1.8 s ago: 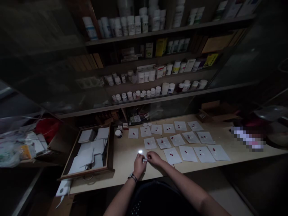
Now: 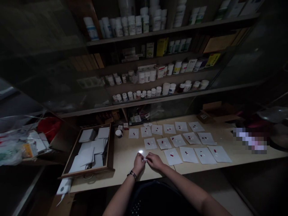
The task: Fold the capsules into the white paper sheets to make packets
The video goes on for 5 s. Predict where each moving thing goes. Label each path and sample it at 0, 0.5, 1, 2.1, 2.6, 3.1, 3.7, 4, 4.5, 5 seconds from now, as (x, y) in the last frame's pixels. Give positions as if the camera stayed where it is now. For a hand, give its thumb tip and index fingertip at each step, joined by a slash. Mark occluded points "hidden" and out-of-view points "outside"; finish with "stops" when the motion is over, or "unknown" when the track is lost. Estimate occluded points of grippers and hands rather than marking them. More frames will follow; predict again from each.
white paper capsule packet: (145, 159) (146, 159) (145, 158) (143, 156) (144, 156) (145, 159) (144, 157) (143, 157) (153, 127) (152, 124)
left hand: (144, 161)/(144, 160) (145, 162)/(147, 159) (145, 161)/(146, 162) (141, 158)/(143, 156) (145, 169)/(146, 158) (145, 170)/(146, 159) (143, 167)/(146, 160) (140, 160)/(143, 162) (138, 150)/(142, 148) (139, 152)/(142, 148)
right hand: (148, 160)/(146, 160) (147, 161)/(146, 161) (147, 161)/(147, 162) (147, 160)/(146, 157) (148, 161)/(145, 158) (150, 168)/(145, 159) (146, 162)/(144, 158) (143, 161)/(144, 158) (153, 131)/(153, 130) (154, 125)/(153, 124)

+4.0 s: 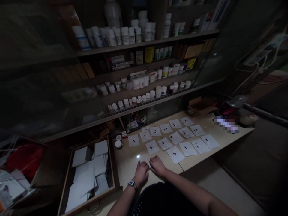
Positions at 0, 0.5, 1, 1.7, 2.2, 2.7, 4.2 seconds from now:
white paper capsule packet: (149, 164) (151, 130) (149, 127) stops
white paper sheet with capsules: (152, 147) (152, 147) (152, 147) (152, 149) (145, 165) stops
left hand: (147, 169)/(150, 170) (143, 158)/(146, 154) (143, 159)/(146, 155) (153, 159)/(152, 155) (149, 176)/(149, 173) (146, 181)/(146, 174) (144, 177)/(145, 172)
right hand: (150, 168)/(150, 165) (152, 134)/(152, 133) (152, 128)/(150, 127) (158, 155)/(156, 154) (152, 166)/(150, 167) (147, 172)/(145, 172) (150, 174)/(146, 169)

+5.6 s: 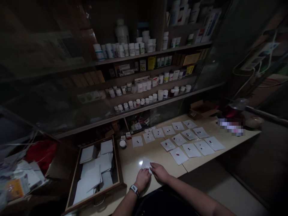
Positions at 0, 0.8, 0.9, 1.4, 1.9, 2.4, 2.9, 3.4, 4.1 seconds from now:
left hand: (149, 176)/(150, 176) (143, 166)/(145, 164) (143, 166)/(145, 164) (144, 168)/(146, 163) (151, 175)/(149, 167) (149, 174)/(148, 165) (150, 174)/(150, 174) (150, 173)/(150, 173) (147, 167)/(148, 168)
right hand: (153, 173)/(149, 170) (151, 164)/(150, 165) (151, 163)/(150, 165) (151, 164)/(150, 164) (151, 167)/(147, 165) (153, 170)/(148, 167) (153, 170)/(151, 170) (154, 170)/(152, 170) (152, 165)/(151, 166)

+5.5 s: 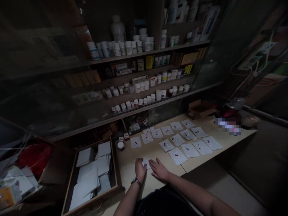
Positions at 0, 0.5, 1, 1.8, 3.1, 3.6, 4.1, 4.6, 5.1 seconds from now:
left hand: (144, 165)/(144, 160) (144, 162)/(145, 159) (147, 170)/(150, 169) (146, 176)/(150, 167) (146, 179)/(149, 171) (146, 179)/(149, 171) (146, 180)/(147, 169) (149, 182)/(147, 169) (147, 184)/(147, 170)
right hand: (152, 174)/(147, 164) (153, 174)/(147, 164) (152, 174)/(147, 165) (147, 176)/(143, 165) (146, 164)/(145, 164) (147, 165)/(146, 165) (147, 166)/(146, 168) (148, 171)/(146, 170) (149, 174)/(144, 169)

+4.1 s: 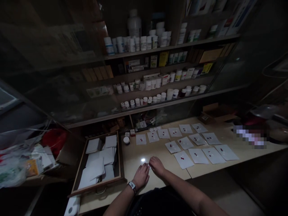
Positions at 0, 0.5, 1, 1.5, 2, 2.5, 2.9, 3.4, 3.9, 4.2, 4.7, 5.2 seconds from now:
left hand: (148, 177)/(150, 167) (150, 179)/(150, 167) (149, 181)/(150, 167) (148, 177)/(150, 168) (150, 178)/(152, 168) (153, 181)/(154, 169) (154, 179)/(154, 167) (153, 179)/(153, 168) (152, 180)/(153, 169) (151, 180)/(153, 168) (150, 181)/(153, 167) (148, 172)/(150, 167)
right hand: (150, 164)/(149, 165) (151, 168)/(148, 167) (151, 172)/(147, 166) (155, 176)/(150, 167) (155, 165)/(153, 163) (155, 163)/(152, 161) (152, 161)/(149, 160) (150, 165)/(147, 163) (151, 168)/(147, 167) (153, 166)/(149, 165) (153, 168)/(149, 166) (153, 172)/(150, 172)

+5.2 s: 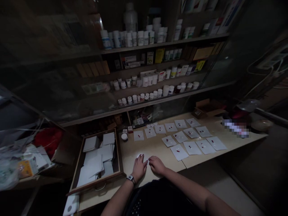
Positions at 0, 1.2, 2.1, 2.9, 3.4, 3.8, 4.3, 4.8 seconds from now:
left hand: (146, 166)/(148, 161) (147, 165)/(148, 162) (146, 163)/(148, 164) (147, 163)/(149, 163) (148, 162)/(149, 164) (145, 160)/(148, 160) (147, 170)/(150, 162) (147, 171)/(147, 160)
right hand: (151, 165)/(149, 166) (151, 165)/(151, 164) (150, 160)/(150, 162) (150, 162)/(150, 163) (150, 162)/(149, 163) (150, 162)/(147, 158) (149, 159)/(148, 158) (150, 167)/(146, 158)

